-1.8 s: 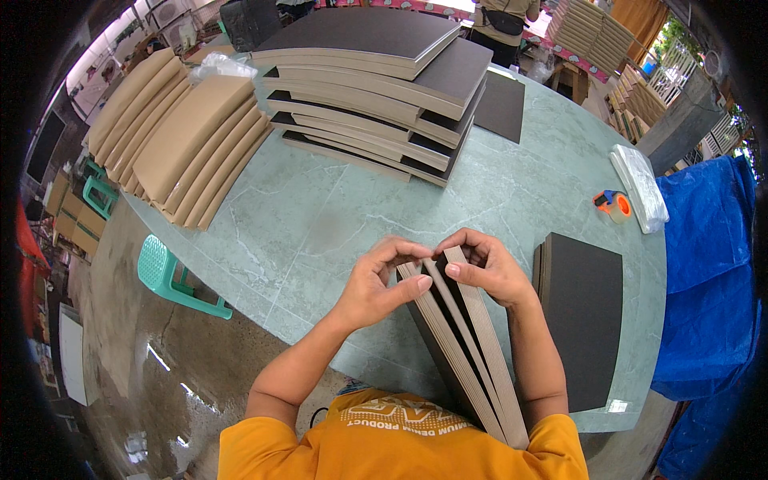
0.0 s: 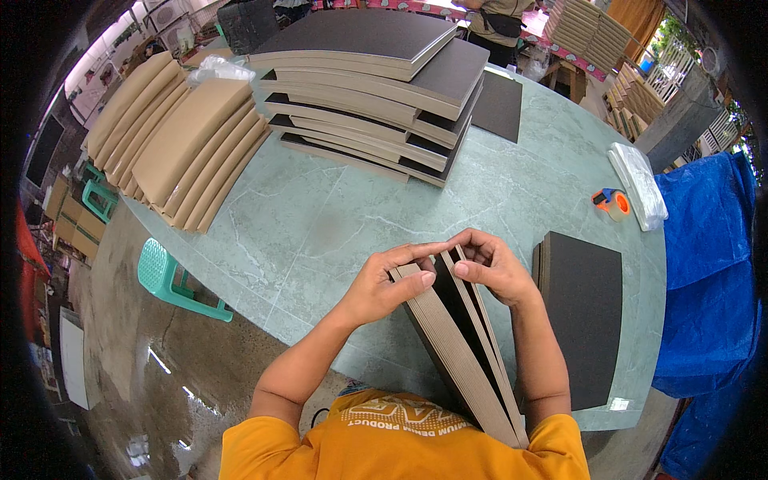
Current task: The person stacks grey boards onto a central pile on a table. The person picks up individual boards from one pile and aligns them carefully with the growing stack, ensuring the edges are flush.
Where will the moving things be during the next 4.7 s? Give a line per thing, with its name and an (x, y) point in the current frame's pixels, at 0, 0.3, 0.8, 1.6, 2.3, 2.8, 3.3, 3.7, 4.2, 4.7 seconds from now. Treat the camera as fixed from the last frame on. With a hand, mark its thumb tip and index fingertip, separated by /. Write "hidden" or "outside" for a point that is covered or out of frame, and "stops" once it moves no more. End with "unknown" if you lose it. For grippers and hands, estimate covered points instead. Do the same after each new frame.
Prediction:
bundle of dark grey boards: (456, 350) (463, 358) (473, 371) outside (397, 33) stops
bundle of dark grey boards: (581, 316) (581, 316) (581, 316) (581, 316) (581, 316) (581, 316) (602, 351) (600, 360) (596, 389) (549, 389)
thin bunch of dark grey boards: (492, 336) (535, 332) (518, 332) (518, 332) (518, 332) (567, 331) (592, 341) hidden hidden hidden
left hand: (432, 281)/(446, 248) (435, 275)/(445, 243) (418, 320)/(446, 275) outside (476, 208)/(490, 184) (545, 230)/(541, 211) (577, 256)/(571, 232) (565, 288)/(548, 263) (491, 301)/(509, 267) (452, 310)/(480, 247)
right hand: (458, 268)/(449, 250) (568, 267)/(579, 243) (470, 465)/(506, 456) (528, 8)/(526, 30) (628, 285)/(640, 281) (538, 423)/(532, 425) (576, 408)/(565, 416) (591, 410)/(575, 411) (571, 430)/(580, 430) outside/(556, 441)

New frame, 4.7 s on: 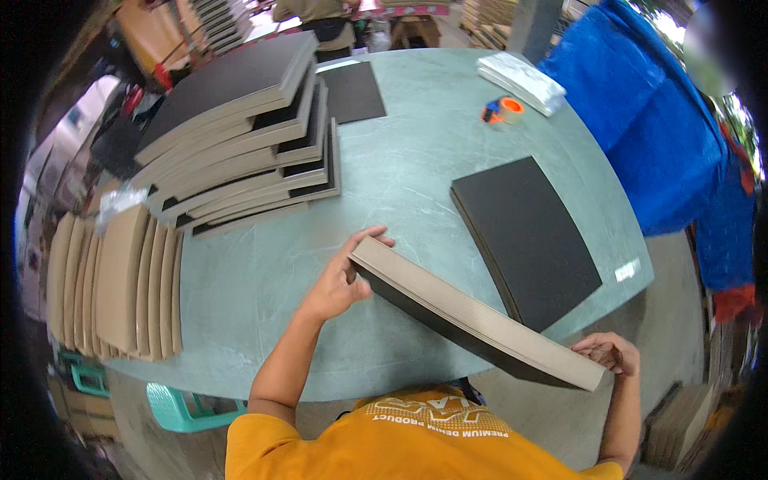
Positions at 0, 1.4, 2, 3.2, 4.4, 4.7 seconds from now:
bundle of dark grey boards: (470, 318) (442, 314) stops
left hand: (378, 296)/(381, 227) (374, 299)/(347, 270) (377, 300)/(349, 261) (373, 298)/(355, 261) stops
right hand: (618, 366)/(577, 340) (376, 284)/(353, 267) (378, 282)/(355, 263) (375, 274)/(362, 258) (378, 261)/(362, 252) (380, 260)/(364, 251)

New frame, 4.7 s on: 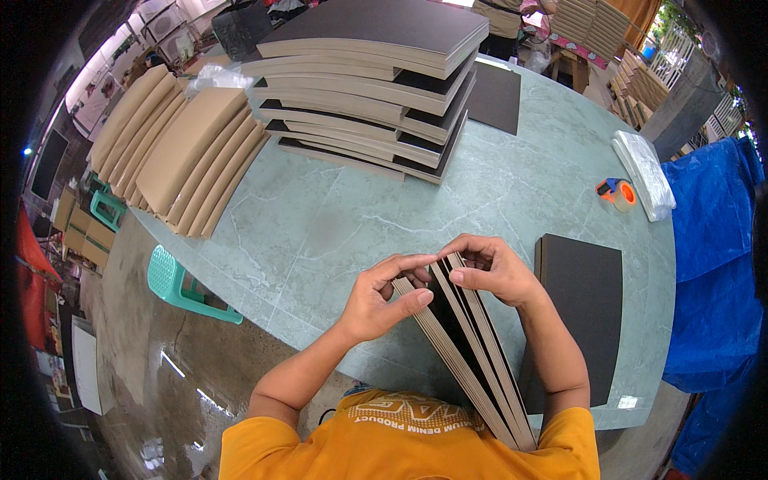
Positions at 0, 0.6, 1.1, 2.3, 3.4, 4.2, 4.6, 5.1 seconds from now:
bundle of dark grey boards: (470, 354) (470, 353) (470, 353) (466, 363) (468, 380) (497, 380) (483, 366) (489, 110)
single dark grey board: hidden hidden hidden (479, 359) (560, 305) (577, 327) stops
left hand: (430, 299)/(431, 263) (437, 293)/(444, 254) (436, 293)/(440, 257) (449, 300)/(452, 263) (426, 326)/(442, 245) (439, 305)/(463, 250) (415, 312)/(445, 282) (294, 158)/(296, 118)
right hand: (452, 276)/(441, 258) (449, 278)/(441, 259) (457, 275)/(447, 255) (487, 247)/(485, 236) (551, 318)/(556, 299) (528, 475)/(569, 457) (473, 441)/(508, 438) (570, 279)/(604, 262)

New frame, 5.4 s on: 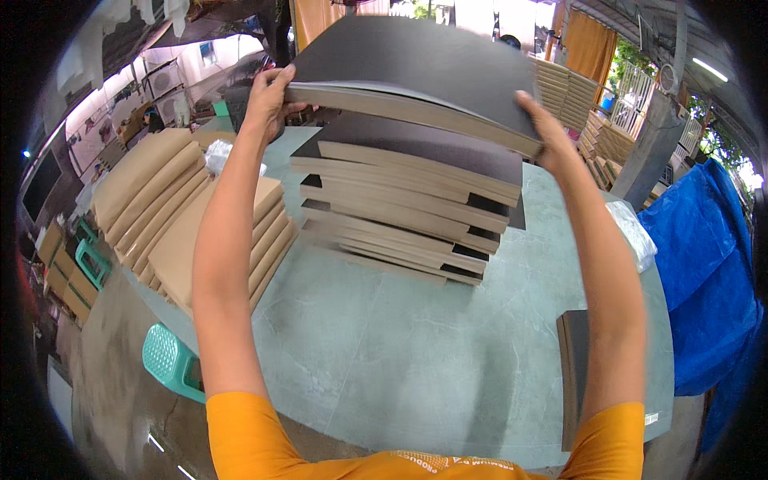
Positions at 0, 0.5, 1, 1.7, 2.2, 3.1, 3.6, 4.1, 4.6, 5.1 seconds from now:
bundle of dark grey boards: (414, 82) (381, 128) (386, 123) stops
bundle of dark grey boards: (576, 372) (576, 372) (576, 372) (576, 372) (576, 372) (576, 372) (576, 372) (582, 380) (567, 407) (533, 441)
left hand: (293, 63)/(289, 71) (277, 120)/(277, 131) (411, 303)/(401, 281) (453, 292)/(448, 264) (466, 276)/(467, 249) (487, 214)/(468, 180) (574, 270)/(577, 250) (570, 328)/(554, 315) (544, 380)/(537, 350) (500, 407)/(517, 365)
right hand: (521, 95)/(512, 109) (450, 121)/(469, 153) (567, 269)/(567, 293) (605, 390)/(593, 408) (608, 405)/(593, 422) (621, 436)/(606, 449) (606, 448)/(594, 454) (605, 435)/(591, 438) (597, 457)/(603, 456) (600, 406)/(594, 375)

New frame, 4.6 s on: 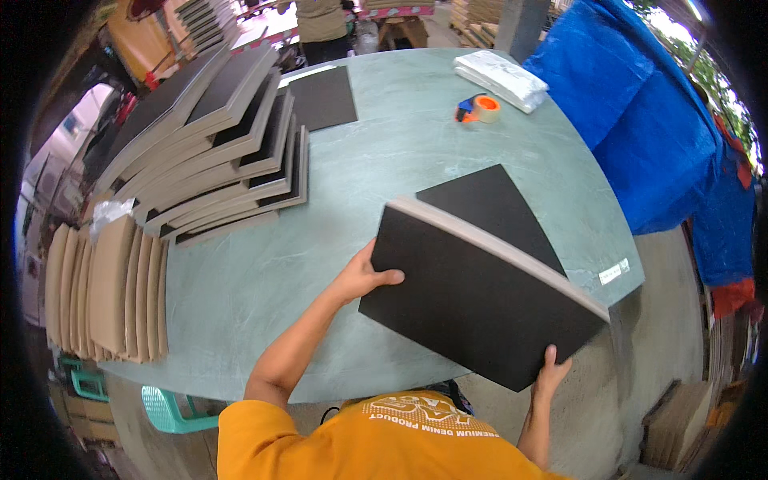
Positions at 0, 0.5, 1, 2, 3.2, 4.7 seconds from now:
bundle of dark grey boards: (478, 294) (411, 359) (398, 347) (397, 345) stops
left hand: (403, 278)/(393, 244) (339, 330)/(331, 279) (311, 319)/(292, 298) (310, 319)/(299, 290) (316, 311)/(309, 280) (319, 305)/(316, 277)
right hand: (546, 347)/(561, 339) (469, 302)/(454, 259) (318, 332)/(303, 299) (317, 305)/(313, 286) (323, 298)/(316, 280) (330, 285)/(324, 270)

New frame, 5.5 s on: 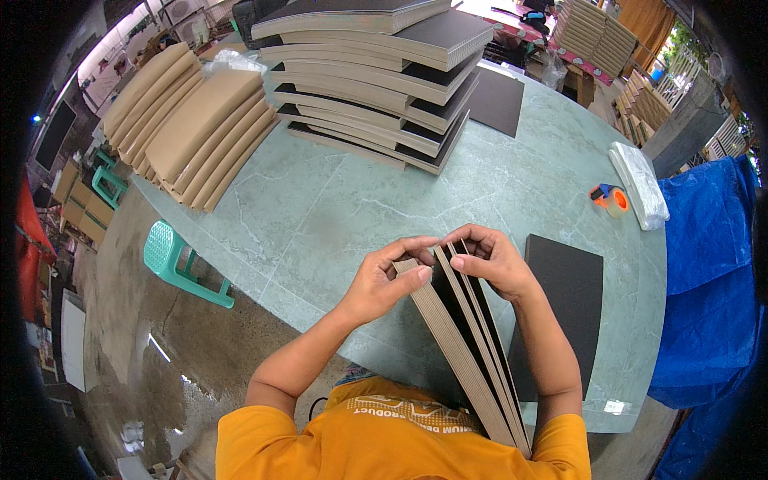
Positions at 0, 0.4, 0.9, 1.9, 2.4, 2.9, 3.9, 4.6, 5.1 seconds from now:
bundle of dark grey boards: (466, 348) (466, 348) (466, 347) (471, 353) (468, 353) (466, 354) (484, 363) (477, 342) (488, 330)
left hand: (429, 275)/(436, 244) (430, 275)/(438, 245) (429, 274)/(439, 244) (445, 268)/(449, 262) (441, 268)/(446, 260) (437, 268)/(443, 262) (469, 251)/(481, 245) (401, 250)/(429, 233) (401, 297)/(412, 266)
right hand: (453, 261)/(445, 243) (453, 261)/(446, 243) (452, 262)/(443, 243) (510, 313)/(551, 279) (516, 305)/(549, 278) (519, 307)/(549, 278) (495, 402)/(508, 360) (507, 429)/(540, 425) (481, 411)/(513, 398)

